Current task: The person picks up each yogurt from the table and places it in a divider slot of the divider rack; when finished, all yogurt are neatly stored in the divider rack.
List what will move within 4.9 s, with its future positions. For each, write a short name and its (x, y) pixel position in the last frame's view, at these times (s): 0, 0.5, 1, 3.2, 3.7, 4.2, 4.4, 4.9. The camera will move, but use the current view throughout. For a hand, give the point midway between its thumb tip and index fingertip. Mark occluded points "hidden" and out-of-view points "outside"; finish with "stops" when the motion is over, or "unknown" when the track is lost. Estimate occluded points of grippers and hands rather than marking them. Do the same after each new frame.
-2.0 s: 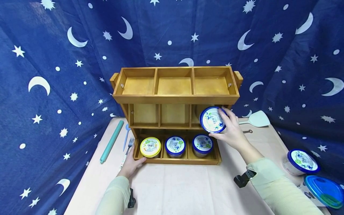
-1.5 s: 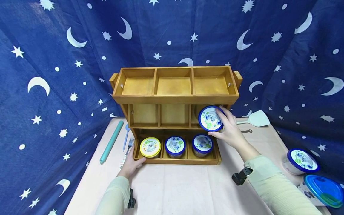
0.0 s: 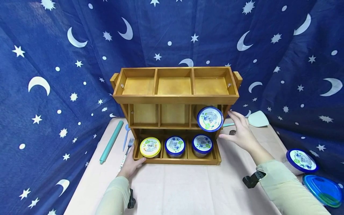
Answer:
round yogurt cup with blue-rimmed lid: (300, 161) (300, 161) (300, 161) (296, 162) (291, 159) (286, 157) (284, 156) (272, 155)
right hand: (229, 125) (246, 128) (266, 134) (303, 158) unknown

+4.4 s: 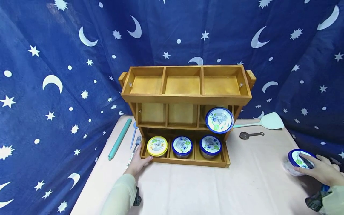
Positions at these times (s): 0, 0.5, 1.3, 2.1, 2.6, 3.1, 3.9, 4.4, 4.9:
round yogurt cup with blue-rimmed lid: (299, 162) (286, 160) (267, 159) (258, 150) (249, 150) (232, 151) (194, 131) (187, 123) (183, 120)
right hand: (307, 162) (294, 157) (271, 159) (261, 152) (250, 155) (233, 156) (196, 137) (189, 128) (186, 126)

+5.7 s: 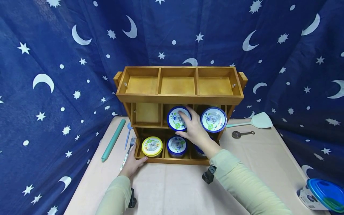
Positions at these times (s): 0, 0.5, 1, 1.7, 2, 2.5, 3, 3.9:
right hand: (181, 123) (180, 123) (180, 124) (191, 125) (201, 127) (223, 130) (241, 129) (275, 142)

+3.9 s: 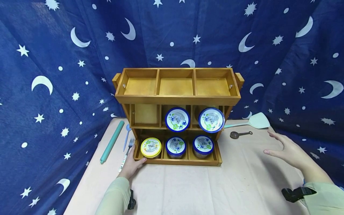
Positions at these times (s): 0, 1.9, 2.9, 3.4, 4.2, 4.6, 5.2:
yogurt tub with triangular blue lid: hidden hidden (291, 178) (290, 177) (287, 175) (275, 163) (251, 151)

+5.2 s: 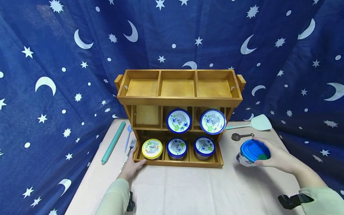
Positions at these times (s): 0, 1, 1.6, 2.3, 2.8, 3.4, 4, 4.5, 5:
yogurt tub with triangular blue lid: (253, 153) (216, 155) (196, 152) (165, 143) (150, 131) (145, 123) stops
right hand: (259, 150) (218, 157) (197, 154) (168, 146) (152, 134) (146, 127) (145, 123) (146, 123) (148, 124)

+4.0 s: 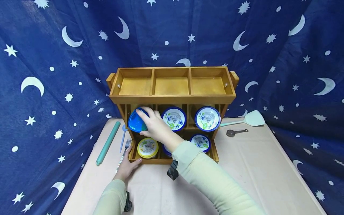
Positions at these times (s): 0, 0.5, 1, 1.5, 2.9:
right hand: (139, 122) (140, 123) (143, 124) (146, 124) (174, 124)

